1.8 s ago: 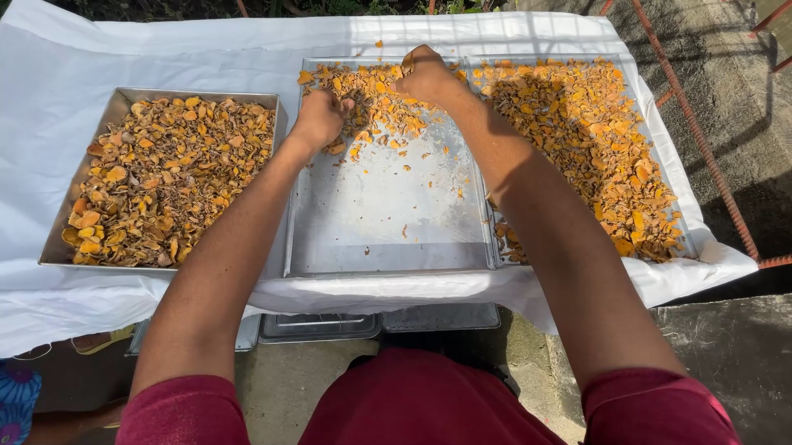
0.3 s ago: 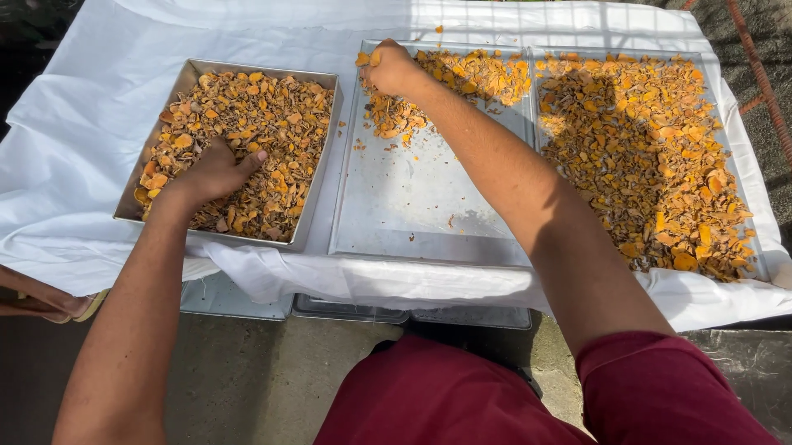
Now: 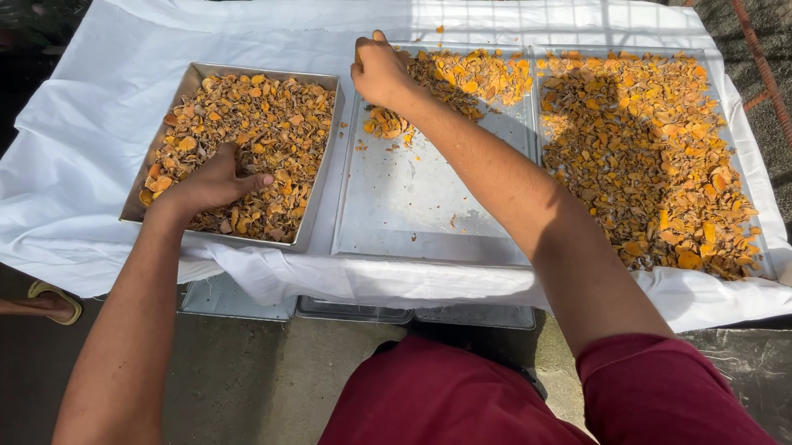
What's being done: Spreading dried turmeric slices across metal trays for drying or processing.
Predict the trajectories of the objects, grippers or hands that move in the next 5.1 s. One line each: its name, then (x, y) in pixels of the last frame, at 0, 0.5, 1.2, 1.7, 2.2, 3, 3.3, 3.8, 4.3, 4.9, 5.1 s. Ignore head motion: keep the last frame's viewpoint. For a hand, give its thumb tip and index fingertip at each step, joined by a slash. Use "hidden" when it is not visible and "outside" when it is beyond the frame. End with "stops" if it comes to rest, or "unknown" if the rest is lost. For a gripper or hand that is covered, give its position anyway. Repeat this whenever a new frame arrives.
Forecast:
handful of dried turmeric slices: hidden hidden (245, 174) (241, 170) (240, 156) (491, 68) (496, 70) (505, 83) (506, 91) (526, 63) (519, 64)
left hand: (274, 177)/(234, 146) (246, 171)/(230, 157) (251, 189)/(229, 167) (232, 175)/(215, 180) (231, 161)/(214, 176) (485, 83)/(471, 93) (497, 75)/(481, 88) (491, 100)/(491, 93) (508, 107)/(484, 115) (417, 111)/(414, 108) (330, 120)/(319, 112)
right hand: (358, 66)/(362, 71) (261, 197)/(261, 142) (278, 194)/(258, 166) (269, 190)/(278, 178) (252, 167)/(246, 165) (500, 70)/(531, 57) (503, 66)/(515, 54) (505, 75)/(535, 59) (504, 73)/(520, 59) (508, 74)/(522, 65) (509, 73)/(526, 54)

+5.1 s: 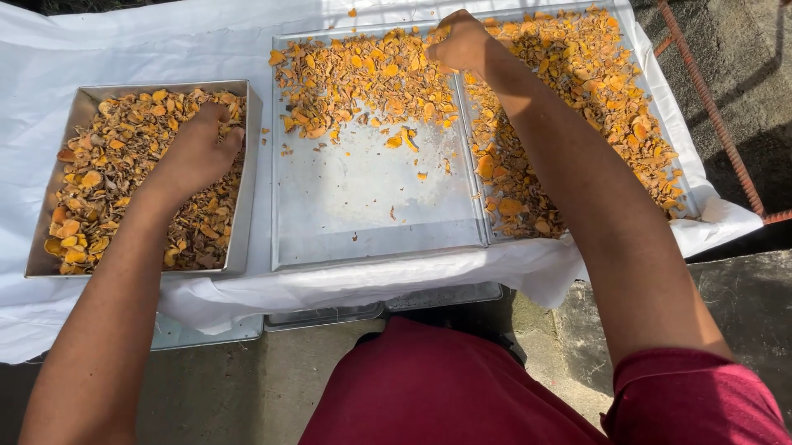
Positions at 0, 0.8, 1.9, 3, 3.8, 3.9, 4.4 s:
handful of dried turmeric slices: (436, 40) (361, 68) hidden hidden hidden hidden hidden
left hand: (240, 130)/(228, 123) (159, 202)/(85, 194) (164, 207)/(130, 193) (148, 213)/(125, 212) (132, 182)/(115, 181) (156, 196)/(122, 183) (173, 216)/(136, 193)
right hand: (427, 51)/(442, 28) (347, 94)/(354, 78) (298, 157)/(284, 150) (216, 194)/(188, 168) (182, 186)/(173, 150) (177, 208)/(158, 156) (171, 202)/(132, 167)

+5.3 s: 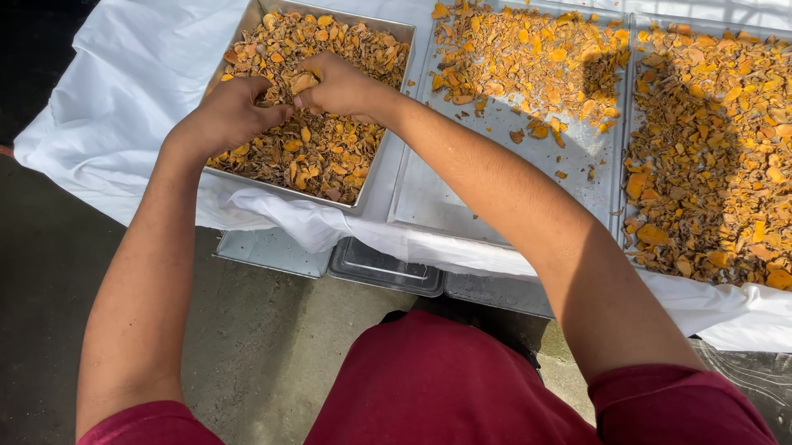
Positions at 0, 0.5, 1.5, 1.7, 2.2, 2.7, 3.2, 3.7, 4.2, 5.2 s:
handful of dried turmeric slices: (285, 89) (337, 39) (502, 62) (490, 64) (509, 67) (584, 74) (611, 75) (629, 79) (623, 80) hidden
left hand: (289, 109)/(271, 95) (344, 66)/(327, 60) (485, 88)/(464, 89) (481, 94)/(449, 88) (462, 87)/(434, 78) (551, 98)/(526, 88) (607, 110)/(606, 52) (591, 97)/(596, 89) (601, 91)/(569, 93) (332, 91)/(308, 73)
right hand: (296, 104)/(298, 66) (345, 59)/(339, 7) (500, 87)/(503, 51) (502, 85)/(526, 43) (537, 94)/(556, 44) (594, 104)/(613, 77) (604, 104)/(648, 61) (622, 102)/(640, 77) (627, 108)/(621, 111) (330, 90)/(345, 41)

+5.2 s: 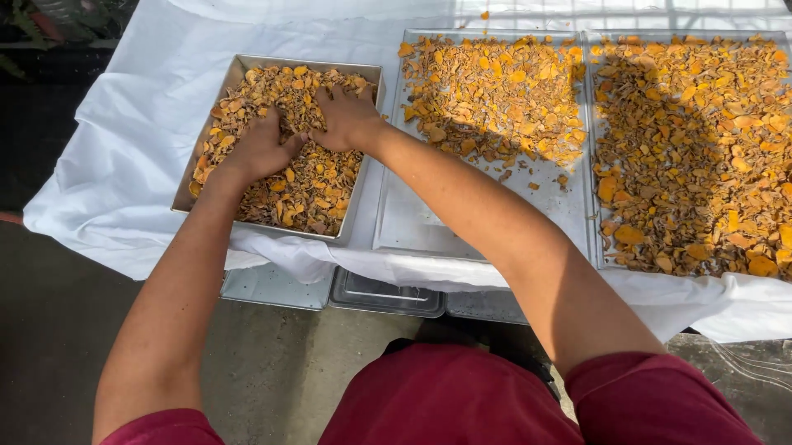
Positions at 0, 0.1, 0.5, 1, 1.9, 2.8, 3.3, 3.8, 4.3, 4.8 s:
handful of dried turmeric slices: hidden hidden hidden hidden (289, 158) (286, 153) (272, 147) (366, 86) (424, 106) (431, 124)
left hand: (306, 135)/(284, 121) (300, 147)/(285, 128) (269, 102)/(244, 97) (277, 140)/(279, 129) (297, 178)/(270, 152) (283, 172)/(272, 151) (272, 166)/(252, 168) (358, 115)/(336, 109) (421, 123)/(395, 136) (430, 146)/(395, 148)
right hand: (306, 134)/(317, 88) (316, 143)/(314, 110) (300, 111)/(310, 72) (305, 157)/(301, 122) (310, 190)/(292, 137) (304, 167)/(283, 134) (285, 169)/(270, 129) (376, 113)/(409, 90) (425, 131)/(426, 86) (434, 148)/(436, 103)

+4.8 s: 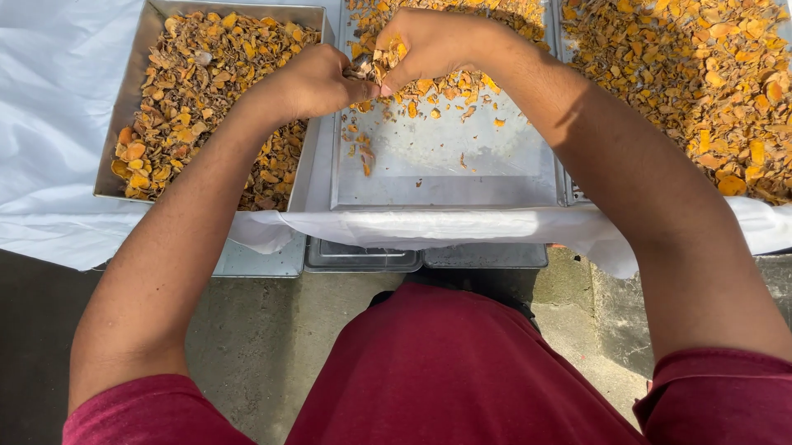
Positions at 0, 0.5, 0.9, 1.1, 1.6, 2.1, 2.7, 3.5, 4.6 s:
handful of dried turmeric slices: (376, 64) (392, 82) (379, 77) (379, 81) (382, 77) (435, 80) (444, 77) (383, 120) hidden
left hand: (378, 91)/(338, 96) (386, 102)/(369, 101) (374, 100)/(368, 76) (373, 100)/(368, 91) (377, 95)/(338, 110) (428, 103)/(409, 108) (411, 75)/(405, 80) (210, 81)/(181, 65) (210, 167)/(180, 135)
right hand: (382, 93)/(382, 40) (400, 109)/(402, 56) (385, 101)/(387, 48) (387, 103)/(389, 63) (387, 98)/(389, 97) (437, 101)/(438, 91) (437, 96)/(435, 91) (371, 137)/(375, 137) (270, 162)/(246, 111)

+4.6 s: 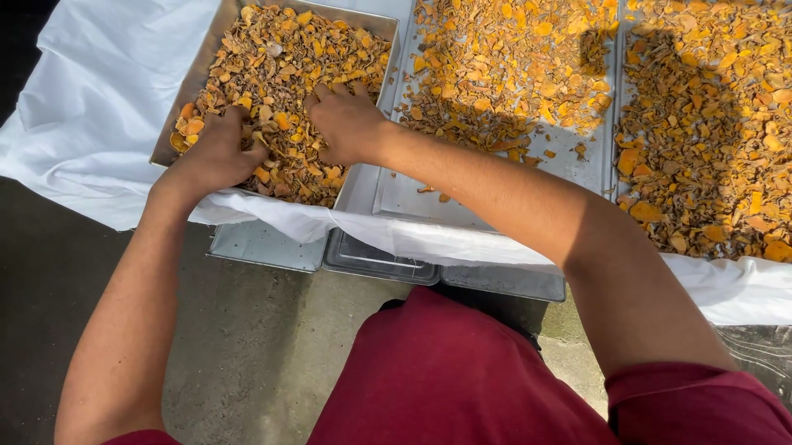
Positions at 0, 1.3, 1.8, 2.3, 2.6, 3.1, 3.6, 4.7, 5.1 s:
handful of dried turmeric slices: hidden (281, 107) (283, 86) (489, 48) (591, 82) (588, 84) (580, 89) (623, 98) (631, 108)
left hand: (268, 152)/(244, 118) (276, 127)/(261, 100) (291, 103)/(264, 71) (488, 67)/(492, 47) (576, 103)/(563, 57) (573, 102)/(579, 67) (565, 106)/(559, 67) (616, 107)/(617, 73) (617, 123)/(612, 93)
right hand: (323, 155)/(309, 104) (300, 124)/(293, 101) (296, 105)/(294, 65) (508, 68)/(512, 43) (583, 115)/(623, 53) (575, 112)/(612, 59) (569, 120)/(611, 83) (614, 120)/(642, 61) (621, 129)/(642, 84)

